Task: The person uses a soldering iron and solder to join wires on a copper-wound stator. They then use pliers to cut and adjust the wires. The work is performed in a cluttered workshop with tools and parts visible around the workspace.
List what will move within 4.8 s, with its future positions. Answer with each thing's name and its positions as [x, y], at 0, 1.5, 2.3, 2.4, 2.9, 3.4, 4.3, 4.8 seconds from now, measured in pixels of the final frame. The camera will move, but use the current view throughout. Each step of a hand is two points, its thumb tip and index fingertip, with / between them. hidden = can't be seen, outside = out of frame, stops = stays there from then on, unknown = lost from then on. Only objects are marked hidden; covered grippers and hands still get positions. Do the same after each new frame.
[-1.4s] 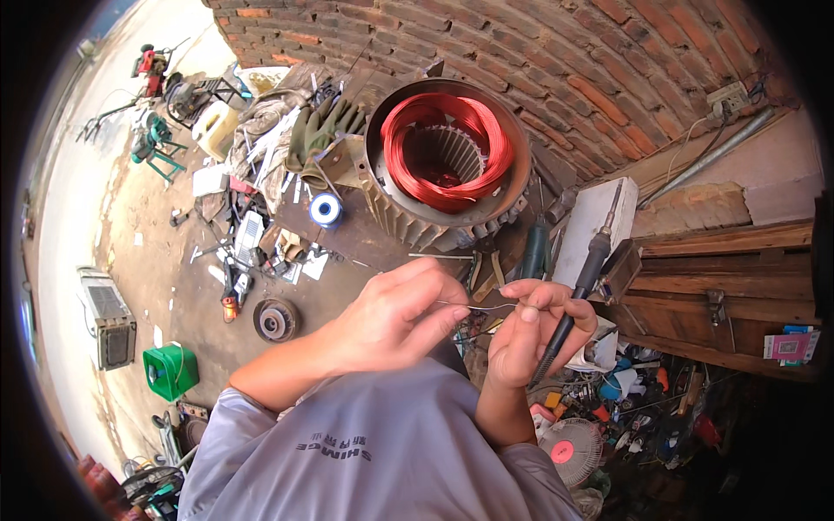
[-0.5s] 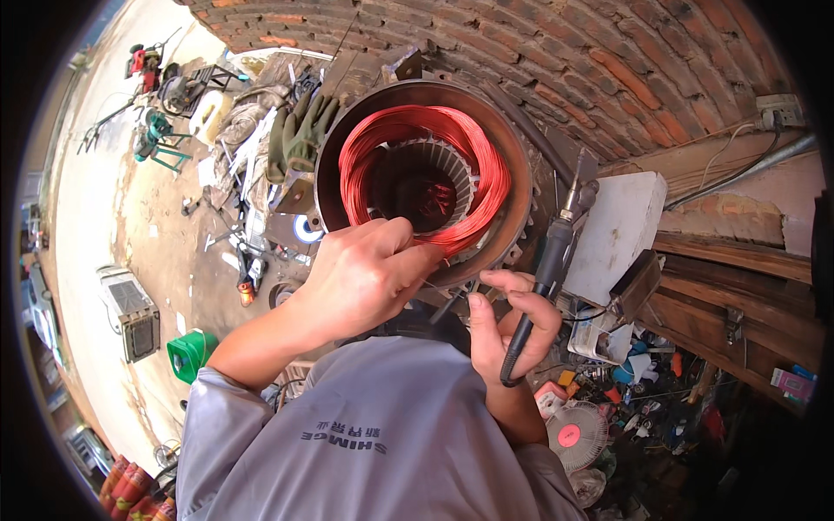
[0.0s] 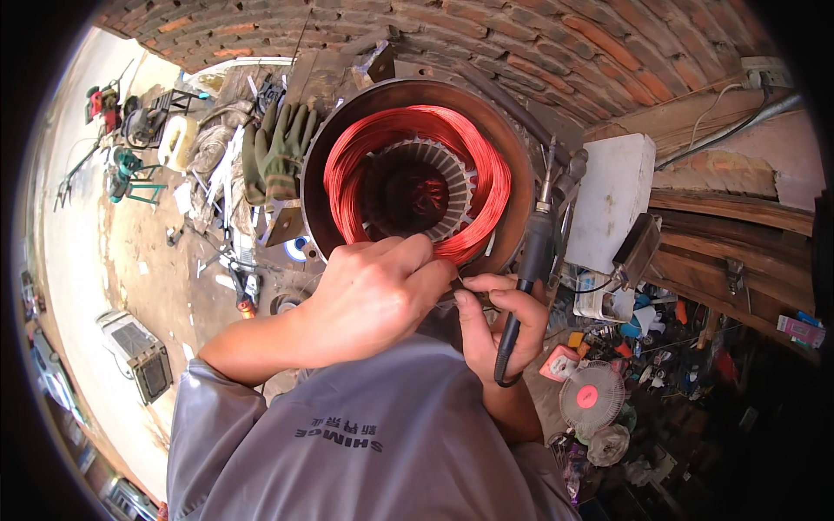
black-handled soldering iron: [537, 247] [590, 263] [563, 279] [602, 306] [584, 338] [559, 326] [547, 327] [544, 331]
piece of solder wire: [455, 285] hidden hidden [433, 309] [433, 294] stops
left hand: [426, 292]/[431, 282] [424, 338]/[429, 319] [410, 325]/[414, 311] [400, 316]/[402, 306] [399, 300]/[399, 298] [397, 299]/[400, 299] [398, 296]/[402, 293] [398, 296]/[402, 291]
right hand: [461, 294]/[496, 296] [557, 373]/[584, 331] [562, 383]/[557, 345] [639, 390]/[615, 345] [606, 357]/[605, 327] [572, 345]/[575, 317] [559, 348]/[563, 321] [553, 352]/[562, 325]

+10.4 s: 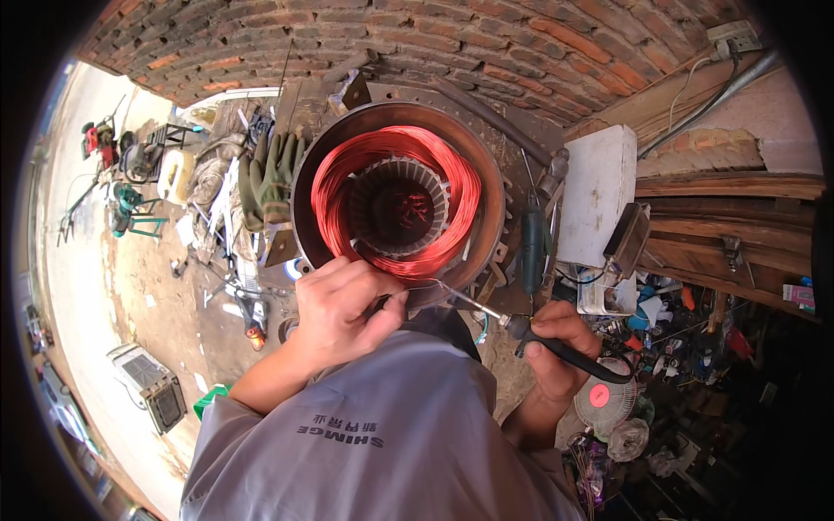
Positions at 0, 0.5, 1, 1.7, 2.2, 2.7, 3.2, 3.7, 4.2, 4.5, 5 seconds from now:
black-handled soldering iron: [519, 328] [519, 329] [519, 330] [519, 330] [519, 330] [517, 327] [515, 325] [516, 327] [525, 334] [553, 342] [507, 385]
piece of solder wire: [417, 288] [419, 287] [420, 288] [424, 288] [424, 288] [421, 283] [421, 283] [422, 283] [427, 291] [404, 307] [425, 282]
left hand: [393, 297]/[393, 293] [396, 294]/[391, 293] [397, 295]/[395, 293] [403, 297]/[401, 292] [404, 296]/[403, 290] [402, 293]/[400, 290] [402, 292]/[400, 289] [404, 292]/[401, 288] [409, 299]/[408, 292] [386, 311]/[383, 308] [399, 290]/[399, 280]
right hand: [528, 348]/[537, 327] [529, 351]/[537, 328] [529, 352]/[537, 330] [528, 353]/[536, 331] [529, 353]/[537, 331] [527, 350]/[535, 328] [525, 347]/[532, 325] [525, 350]/[534, 327] [534, 358]/[543, 335] [567, 369]/[570, 337] [493, 397]/[525, 385]

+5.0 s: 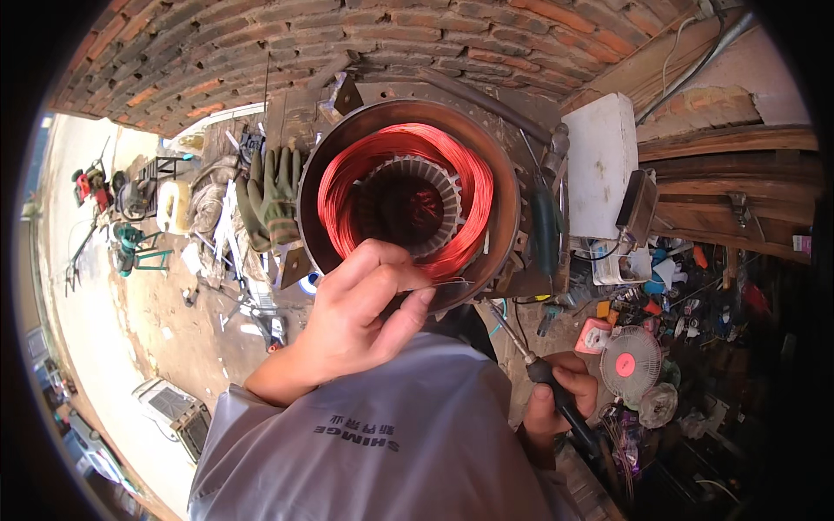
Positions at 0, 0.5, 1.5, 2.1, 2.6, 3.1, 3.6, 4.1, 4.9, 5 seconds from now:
black-handled soldering iron: [541, 373] [496, 371] [490, 369] [488, 370] [492, 372] [493, 373] [498, 376] [542, 394] [602, 351] [603, 348]
piece of solder wire: [448, 283] [447, 280] [447, 280] [447, 280] [448, 283] [451, 284] [449, 285] [428, 285] hidden hidden
left hand: [423, 294]/[422, 285] [422, 290]/[420, 283] [423, 290]/[420, 286] [424, 291]/[421, 286] [427, 292]/[424, 287] [433, 293]/[430, 288] [427, 293]/[427, 287] [407, 293]/[407, 285] [420, 367]/[420, 362] [420, 372]/[421, 368]
right hand: [529, 387]/[558, 370] [484, 381]/[509, 376] [476, 380]/[501, 375] [476, 380]/[500, 376] [480, 382]/[504, 378] [481, 384]/[504, 379] [485, 387]/[509, 383] [528, 405]/[559, 402] [609, 366]/[608, 347] [609, 364]/[609, 344]

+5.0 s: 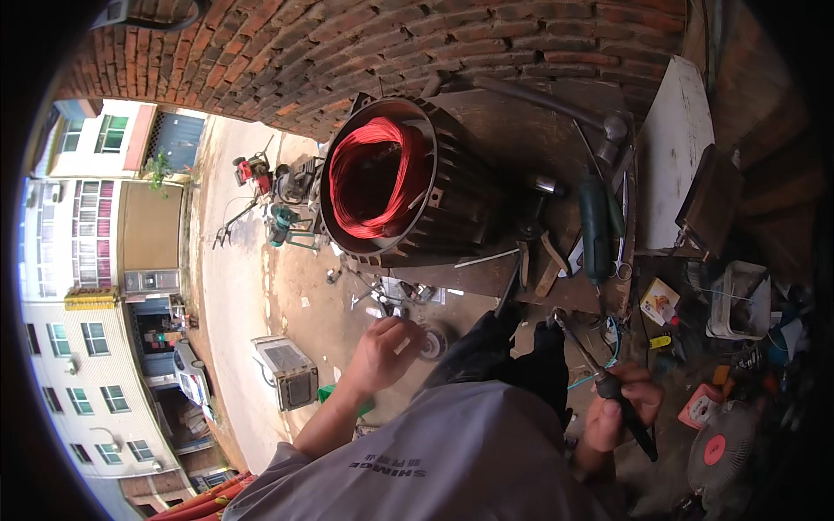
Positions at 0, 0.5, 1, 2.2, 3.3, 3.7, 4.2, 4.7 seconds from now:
black-handled soldering iron: [609, 386] [565, 384] [474, 421] [733, 306] [696, 162] [699, 166] stops
left hand: [419, 342]/[419, 337] [422, 360]/[420, 355] [356, 354]/[352, 350] [445, 372]/[443, 349] [699, 184]/[673, 185] [700, 193]/[669, 167] [704, 206]/[670, 174] [702, 213]/[677, 192]
right hand: [603, 409]/[625, 386] [561, 405]/[591, 382] [489, 433]/[512, 412] [739, 336]/[726, 326] [681, 256]/[671, 257] [679, 240]/[674, 244] [713, 233]/[710, 231] [703, 160]/[701, 142]

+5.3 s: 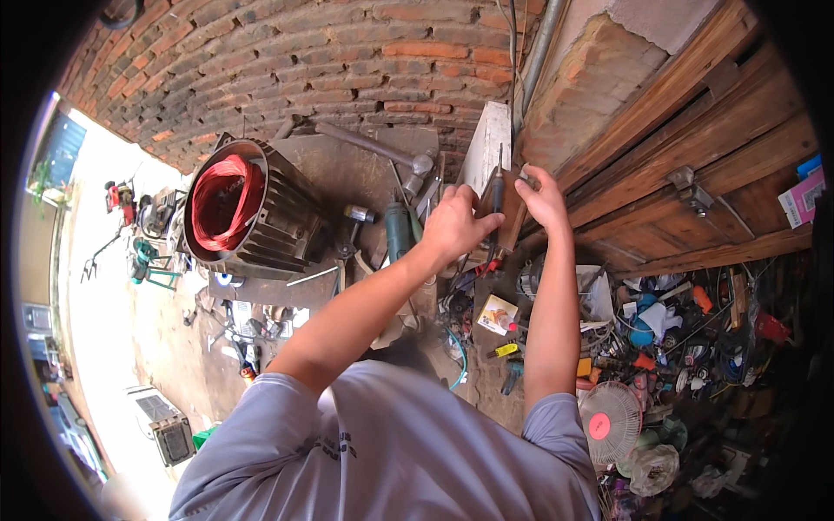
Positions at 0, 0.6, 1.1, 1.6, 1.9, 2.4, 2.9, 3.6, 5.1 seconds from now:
blue solder spool: [228, 279] [228, 279] [241, 269] [200, 279] [166, 305] [219, 327] [273, 323] [353, 207] [294, 149]
left hand: [496, 223]/[469, 209] [306, 341]/[304, 342] [260, 280]/[238, 270] [216, 291]/[213, 281] [180, 316]/[218, 313] [252, 355]/[267, 333] [312, 356]/[321, 320] [324, 340]/[327, 289] [233, 250]/[232, 242]
right hand: [518, 182]/[525, 169] [525, 270]/[520, 264] [265, 318]/[272, 305] [222, 317]/[225, 316] [229, 298]/[231, 294] [239, 366]/[238, 360] [299, 367]/[300, 363] [363, 239]/[379, 222] [371, 287]/[399, 263]

